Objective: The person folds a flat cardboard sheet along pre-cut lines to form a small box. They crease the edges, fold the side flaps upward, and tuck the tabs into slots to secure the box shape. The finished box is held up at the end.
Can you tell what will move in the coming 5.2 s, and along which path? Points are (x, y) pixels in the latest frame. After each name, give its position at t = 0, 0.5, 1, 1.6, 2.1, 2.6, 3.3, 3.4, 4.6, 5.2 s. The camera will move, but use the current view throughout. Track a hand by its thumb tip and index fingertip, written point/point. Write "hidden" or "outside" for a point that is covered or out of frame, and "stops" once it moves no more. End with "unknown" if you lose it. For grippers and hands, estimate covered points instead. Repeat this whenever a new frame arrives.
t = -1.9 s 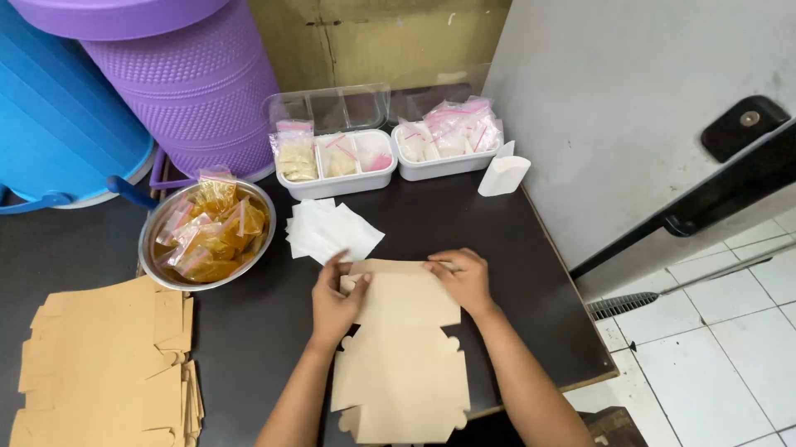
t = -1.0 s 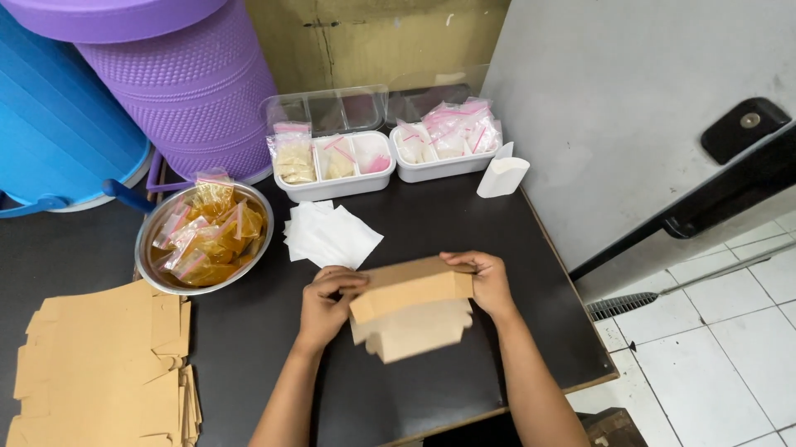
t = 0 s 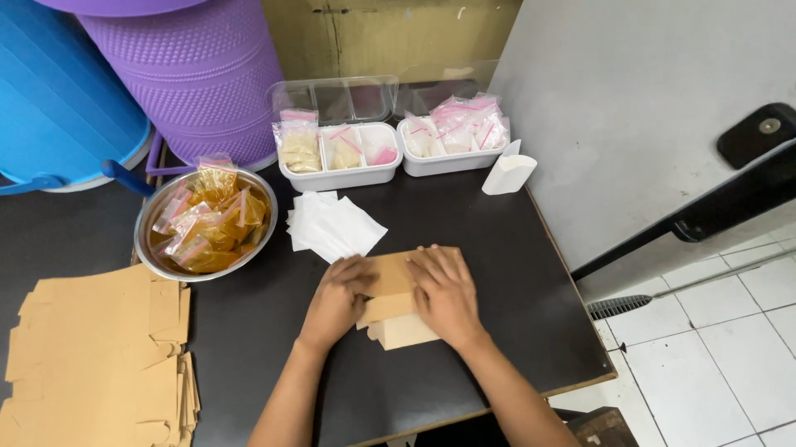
brown die-cut cardboard box blank: (408, 298) (411, 299) (409, 298) (410, 308) (410, 313) (411, 310) (410, 308) (410, 306) (407, 314) (404, 308)
left hand: (361, 293)/(374, 285) (365, 305)/(380, 273) (394, 330)/(399, 286) (388, 337)/(398, 278) (387, 335)/(395, 293) (408, 312)/(400, 280) (405, 300)/(388, 268) (404, 299)/(387, 266) (347, 278)/(351, 256) (280, 267)/(320, 242)
right hand: (415, 286)/(406, 263) (407, 283)/(402, 263) (409, 322)/(397, 277) (400, 313)/(403, 291) (423, 309)/(406, 294) (419, 314)/(407, 285) (405, 279)/(426, 250) (402, 282)/(408, 253) (406, 337)/(403, 291) (432, 274)/(426, 277)

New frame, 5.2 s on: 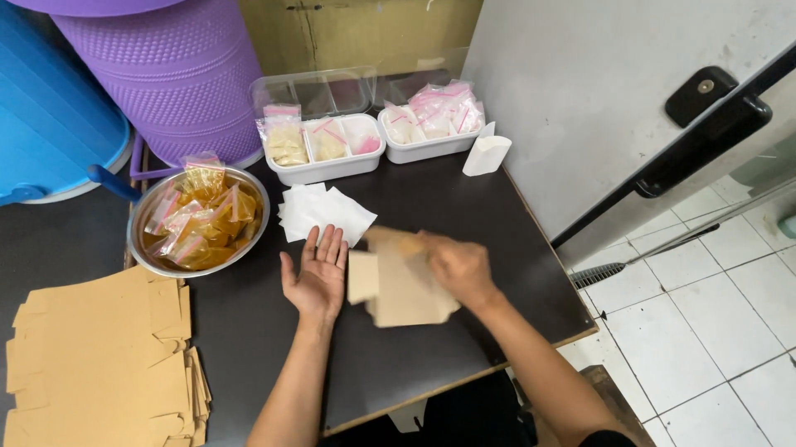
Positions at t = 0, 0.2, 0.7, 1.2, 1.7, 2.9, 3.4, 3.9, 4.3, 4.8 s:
brown die-cut cardboard box blank: (403, 281) (408, 213) (416, 264) (416, 289) (415, 303) (414, 312) (411, 312) (414, 313) (415, 314) (421, 314)
left hand: (281, 253)/(316, 228) (293, 254)/(343, 224) (366, 263)/(371, 247) (353, 256)/(361, 242) (406, 284)/(407, 270) (403, 299)/(394, 264) (395, 298)/(386, 261) (409, 351)/(396, 267) (405, 335)/(420, 291) (394, 282)/(395, 262)
right hand: (426, 246)/(421, 249) (494, 207)/(490, 197) (496, 289)/(538, 260) (428, 242)/(414, 236) (428, 303)/(412, 286) (401, 292)/(414, 258) (405, 298)/(435, 255) (427, 352)/(414, 289) (424, 332)/(426, 286) (460, 321)/(466, 276)

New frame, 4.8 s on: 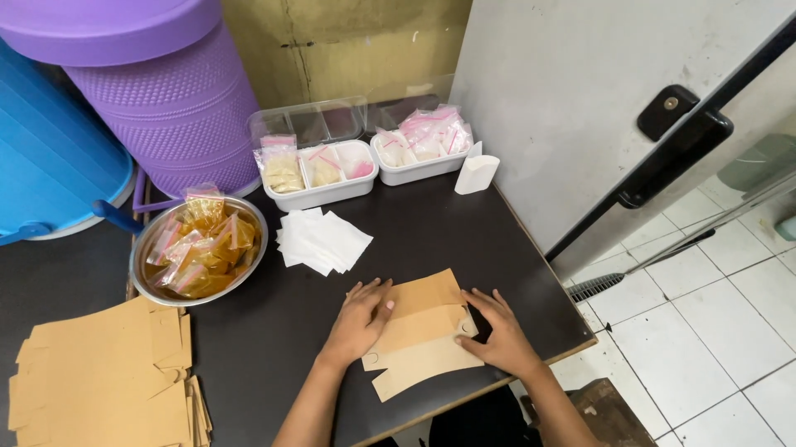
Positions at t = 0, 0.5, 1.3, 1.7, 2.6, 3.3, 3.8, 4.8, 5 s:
brown die-cut cardboard box blank: (419, 333) (418, 331) (418, 342) (421, 350) (414, 345) (420, 344) (441, 338) (426, 336) (425, 336)
left hand: (391, 302)/(391, 282) (367, 296)/(382, 271) (367, 290)/(360, 261) (373, 306)/(388, 299) (395, 313)/(390, 281) (367, 284)/(368, 283) (383, 310)/(389, 298) (365, 285)/(375, 286) (363, 284)/(374, 290)
right hand: (458, 338)/(462, 293) (446, 288)/(447, 273) (428, 271)/(426, 263) (440, 299)/(419, 286) (393, 306)/(393, 277) (438, 292)/(460, 250) (444, 292)/(436, 278) (378, 298)/(371, 285) (374, 299)/(368, 292)

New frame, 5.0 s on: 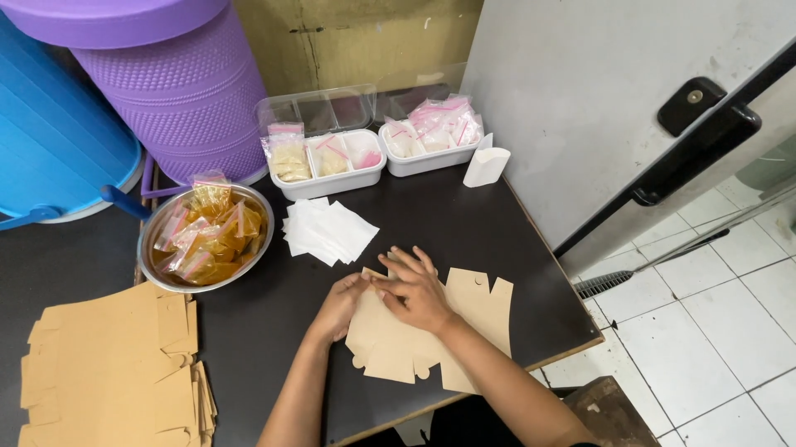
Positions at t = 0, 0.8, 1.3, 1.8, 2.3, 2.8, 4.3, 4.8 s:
brown die-cut cardboard box blank: (429, 330) (429, 336) (428, 325) (429, 334) (427, 344) (424, 341) (420, 339) (411, 329)
left hand: (368, 276)/(379, 283) (371, 274)/(378, 287) (363, 274)/(375, 282) (387, 286)/(392, 282) (395, 302)/(390, 304) (390, 299)/(385, 302) (382, 301)/(383, 288) (372, 296)/(370, 281)
right hand: (379, 292)/(372, 285) (386, 280)/(389, 277) (411, 283)/(411, 264) (406, 283)/(407, 273) (408, 297)/(408, 297) (409, 298)/(411, 294) (419, 294)/(418, 291) (434, 272)/(428, 231)

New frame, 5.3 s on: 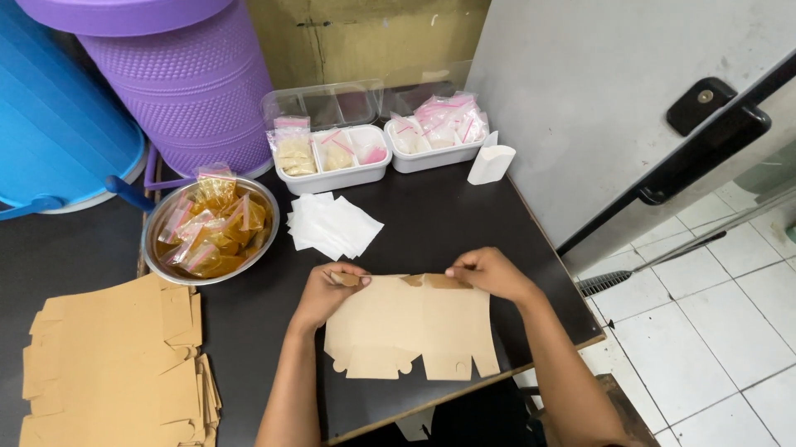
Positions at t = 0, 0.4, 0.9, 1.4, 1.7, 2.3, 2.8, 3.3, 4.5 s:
brown die-cut cardboard box blank: (412, 325) (411, 336) (414, 342) (411, 331) (406, 317) (405, 304) (405, 305) (405, 302) (415, 344)
left hand: (373, 284)/(368, 274) (379, 293)/(373, 283) (382, 294)/(375, 285) (375, 288)/(367, 279) (364, 281)/(356, 271) (355, 272)/(348, 264) (357, 273)/(349, 265) (356, 269)/(349, 262) (383, 279)/(375, 262)
right hand: (452, 274)/(450, 278) (446, 294)/(446, 289) (443, 301)/(448, 299) (456, 292)/(459, 288) (451, 274)/(452, 263) (456, 255)/(454, 242) (460, 244)/(462, 253) (465, 241)/(453, 244) (425, 259)/(424, 258)

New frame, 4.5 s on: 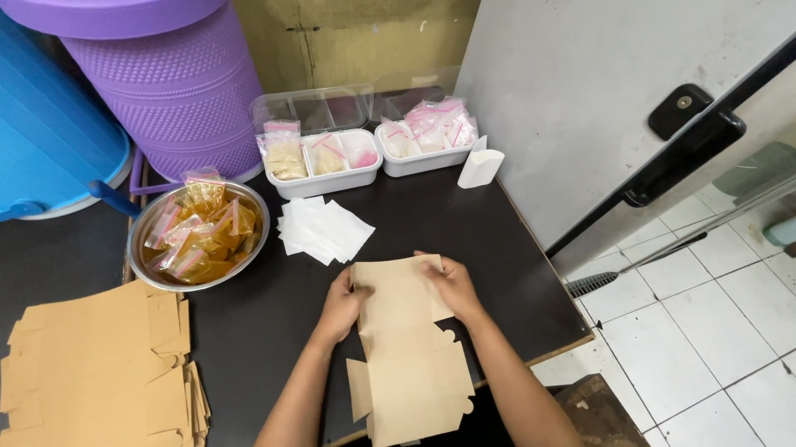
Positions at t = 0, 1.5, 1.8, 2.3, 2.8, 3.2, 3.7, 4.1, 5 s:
brown die-cut cardboard box blank: (408, 348) (413, 342) (410, 343) (405, 335) (402, 304) (399, 302) (391, 291) (392, 286) (385, 283)
left hand: (375, 283)/(368, 266) (372, 269)/(373, 283) (369, 268)/(371, 278) (359, 264)/(361, 271) (374, 279)/(376, 280) (371, 276)/(372, 279) (355, 272)/(356, 275) (360, 265)/(360, 267) (363, 282)/(357, 269)
right hand: (418, 263)/(417, 262) (454, 244)/(429, 250) (458, 253)/(422, 268) (432, 270)/(421, 275) (424, 242)/(423, 251) (420, 244)/(413, 251) (408, 267)/(411, 270) (436, 273)/(424, 268) (416, 275)/(410, 272)

